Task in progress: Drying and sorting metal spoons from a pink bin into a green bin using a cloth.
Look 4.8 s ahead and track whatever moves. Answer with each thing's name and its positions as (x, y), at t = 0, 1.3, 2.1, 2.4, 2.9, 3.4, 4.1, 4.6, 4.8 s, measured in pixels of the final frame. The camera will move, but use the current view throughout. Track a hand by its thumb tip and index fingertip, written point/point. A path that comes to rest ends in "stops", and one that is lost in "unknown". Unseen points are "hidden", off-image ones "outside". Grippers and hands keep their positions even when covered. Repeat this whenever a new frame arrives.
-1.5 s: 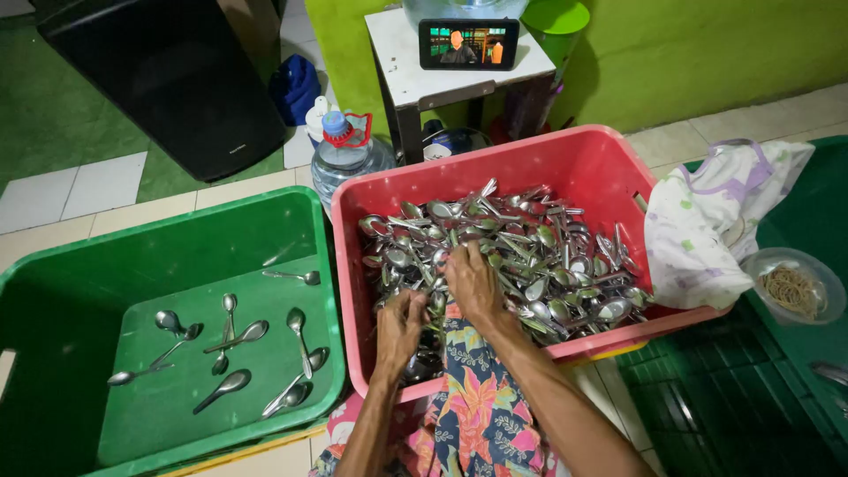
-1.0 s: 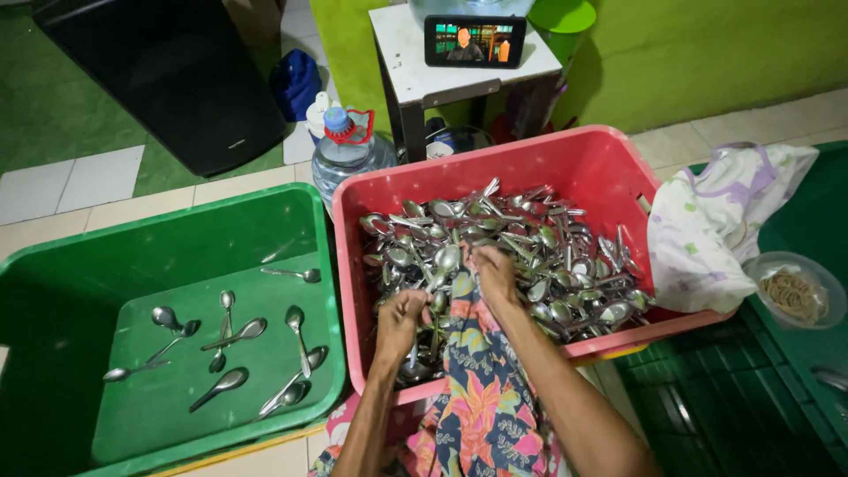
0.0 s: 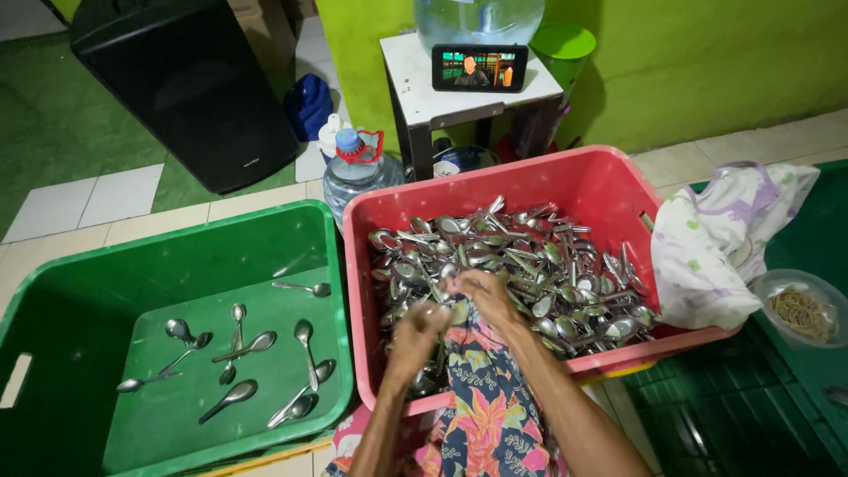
small metal spoon: (443, 291) (427, 313) (443, 296) (444, 285) (429, 282) (420, 296) (440, 299) (445, 301) (437, 298)
left hand: (450, 310)/(444, 313) (419, 301)/(433, 297) (419, 312)/(439, 322) (422, 308)/(434, 325) (409, 305)/(434, 316) (397, 302)/(416, 314) (440, 317)/(443, 308) (455, 320)/(448, 317) (438, 311)/(423, 311)
right hand: (454, 284)/(450, 282) (430, 325)/(416, 316) (472, 262)/(474, 265) (449, 294)/(444, 294) (456, 273)/(462, 259) (421, 326)/(418, 326) (480, 262)/(478, 259) (456, 276)/(455, 283) (454, 272)/(457, 292)

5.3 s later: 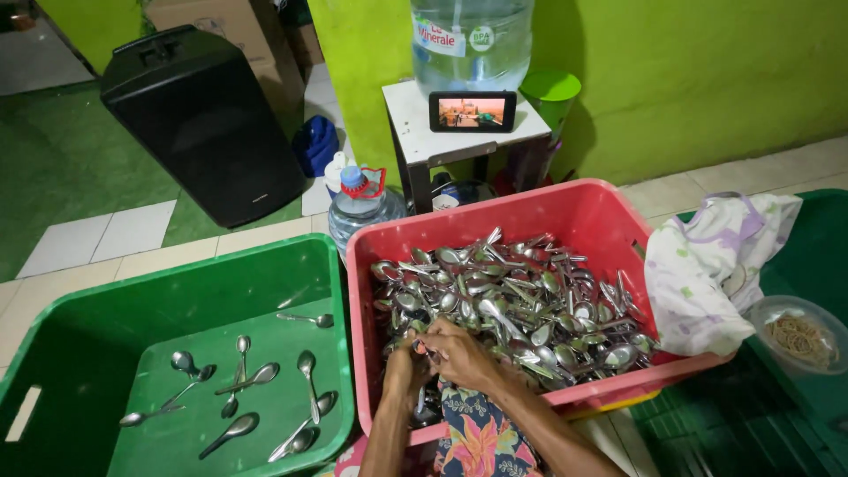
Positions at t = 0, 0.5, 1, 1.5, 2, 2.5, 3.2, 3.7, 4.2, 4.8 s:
floral cloth: (477, 431) (483, 451) (485, 449) (485, 436) (484, 426) (488, 419) (488, 413) (486, 434) (484, 435) (488, 428)
small metal spoon: (437, 334) (434, 338) (431, 342) (379, 352) (322, 362) (259, 373) stops
long metal spoon: hidden hidden hidden hidden hidden hidden (411, 304) (440, 316) (441, 324) (415, 305)
left hand: (411, 332)/(428, 333) (410, 341)/(419, 346) (426, 342)/(438, 339) (440, 350)/(451, 360) (321, 340)/(285, 362) (449, 318)/(423, 315) (406, 317)/(397, 304) (431, 342)/(442, 360) (435, 350)/(444, 366) (413, 341)/(425, 346)
right hand: (433, 357)/(412, 342) (435, 370)/(408, 346) (434, 336)/(429, 327) (456, 303)/(452, 297) (483, 314)/(488, 297) (474, 298)/(481, 304) (498, 288)/(484, 296) (449, 307)/(443, 299) (454, 307)/(447, 300) (497, 289)/(494, 284)

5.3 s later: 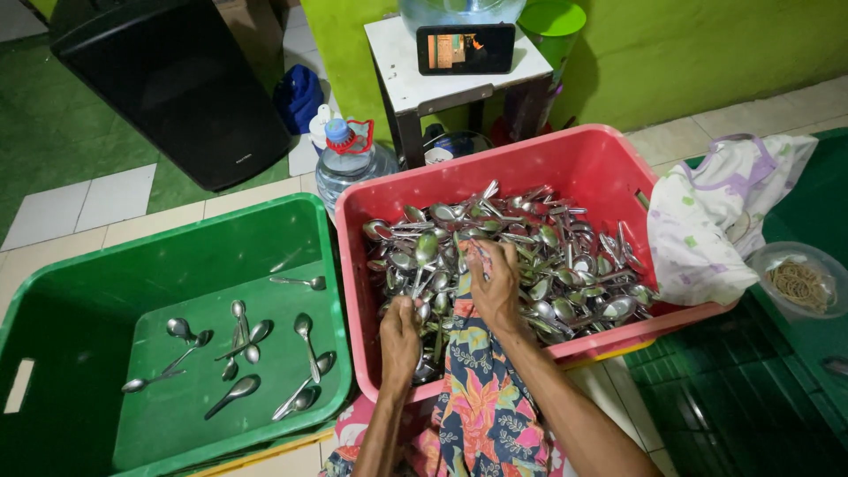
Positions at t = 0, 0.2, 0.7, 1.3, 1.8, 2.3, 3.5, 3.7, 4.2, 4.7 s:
long metal spoon: (421, 265) (427, 264) (431, 266) (433, 274) (419, 268) (435, 272) (439, 281) (414, 266) (375, 275) (446, 287)
left hand: (408, 303)/(425, 310) (412, 301)/(426, 312) (412, 301)/(425, 316) (414, 304)/(424, 313) (409, 305)/(413, 308) (424, 311)/(427, 311) (479, 341)/(477, 335) (470, 318)/(469, 325) (393, 299)/(403, 287) (440, 317)/(448, 324)
right hand: (476, 256)/(472, 243) (433, 279)/(423, 264) (432, 277)/(427, 266) (459, 255)/(452, 247) (452, 267)/(449, 257) (443, 275)/(438, 264) (465, 267)/(462, 274) (455, 265)/(455, 271) (435, 291)/(438, 282) (459, 254)/(446, 255)

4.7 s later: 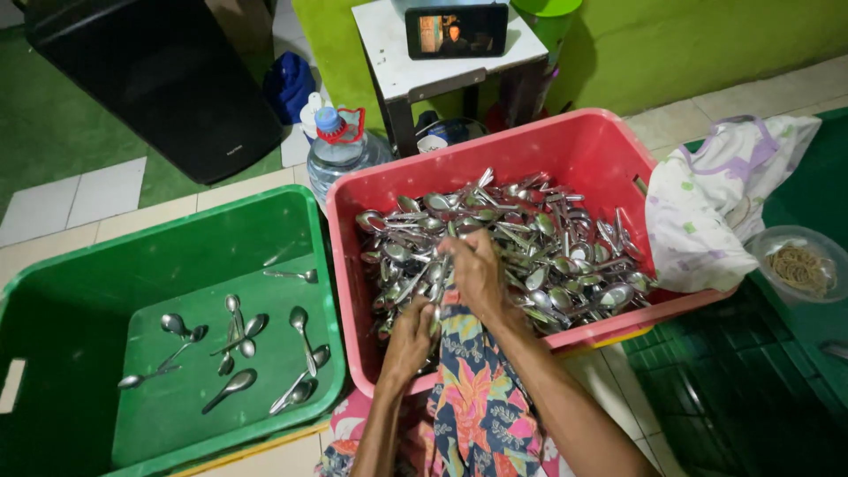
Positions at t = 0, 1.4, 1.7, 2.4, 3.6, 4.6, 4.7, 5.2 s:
floral cloth: (474, 382) (472, 389) (475, 392) (470, 403) (472, 397) (466, 381) (468, 393) (472, 404)
long metal spoon: (439, 281) (417, 255) (429, 255) (408, 273) (413, 265) (394, 268) (407, 290) (374, 274)
left hand: (433, 312)/(442, 319) (402, 291)/(402, 265) (424, 284)/(397, 266) (421, 286)/(414, 266) (408, 297)/(423, 310) (416, 291)/(419, 279) (406, 286)/(407, 271) (389, 280)/(389, 261)
right hand: (450, 247)/(438, 249) (421, 293)/(419, 282) (423, 284)/(421, 287) (430, 314)/(436, 311) (414, 287)/(407, 283) (446, 267)/(442, 258) (426, 286)/(418, 281) (418, 295)/(428, 297)

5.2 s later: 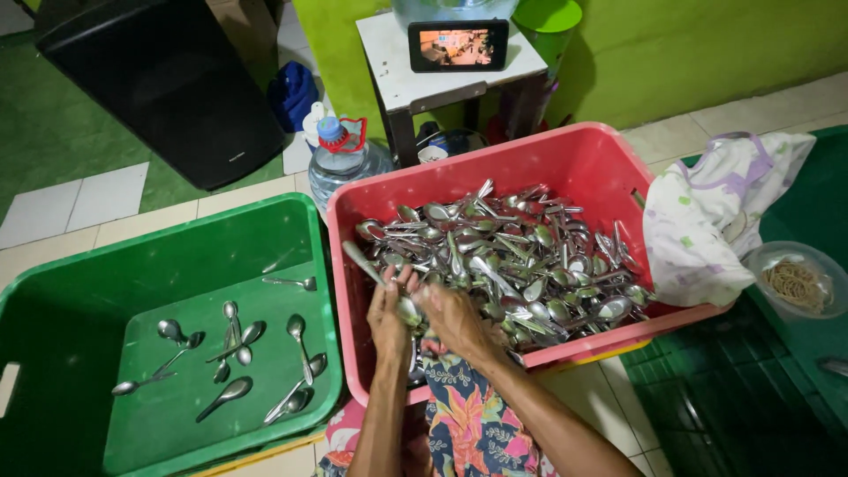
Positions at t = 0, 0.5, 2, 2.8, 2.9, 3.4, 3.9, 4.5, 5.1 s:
floral cloth: (472, 411) (467, 413) (470, 388) (466, 391) (465, 389) (466, 395) (473, 388) (472, 376) (464, 388)
long metal spoon: (378, 277) (405, 286) (248, 387) stops
metal spoon: hidden hidden hidden (393, 266) (403, 267) (430, 290) (434, 282) (422, 285) (435, 281)
left hand: (392, 283)/(393, 264) (387, 289)/(405, 274) (379, 291)/(375, 281) (394, 293)/(389, 287) (400, 299)/(400, 297) (423, 312)/(428, 320) (415, 313)/(429, 324) (411, 314)/(422, 324) (417, 315)/(421, 321)
right hand: (421, 299)/(431, 302) (414, 319)/(416, 309) (472, 274)/(468, 252) (469, 262)/(461, 249) (463, 265)/(458, 251) (439, 278)/(447, 266) (466, 263)/(462, 261) (472, 263)/(471, 244) (456, 261)/(460, 253)

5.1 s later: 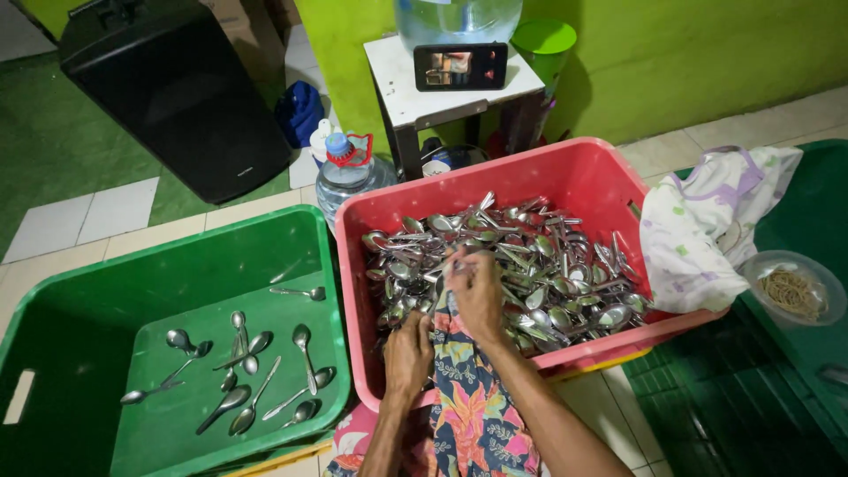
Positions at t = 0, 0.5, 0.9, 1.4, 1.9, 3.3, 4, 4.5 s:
metal spoon: (441, 289) (447, 300) (418, 278) (422, 267) (438, 285) (421, 299) (434, 277) (444, 296)
left hand: (423, 322)/(427, 328) (423, 313)/(423, 308) (447, 292)/(441, 279) (425, 302)/(433, 308) (430, 316)/(443, 322) (429, 327)/(419, 304) (427, 329)/(423, 305) (456, 334)/(456, 335)
right hand: (461, 270)/(466, 262) (458, 278)/(454, 271) (459, 283)/(462, 294) (433, 297)/(427, 265) (469, 275)/(469, 262) (425, 299)/(415, 290) (446, 292)/(441, 278) (465, 270)/(460, 273)

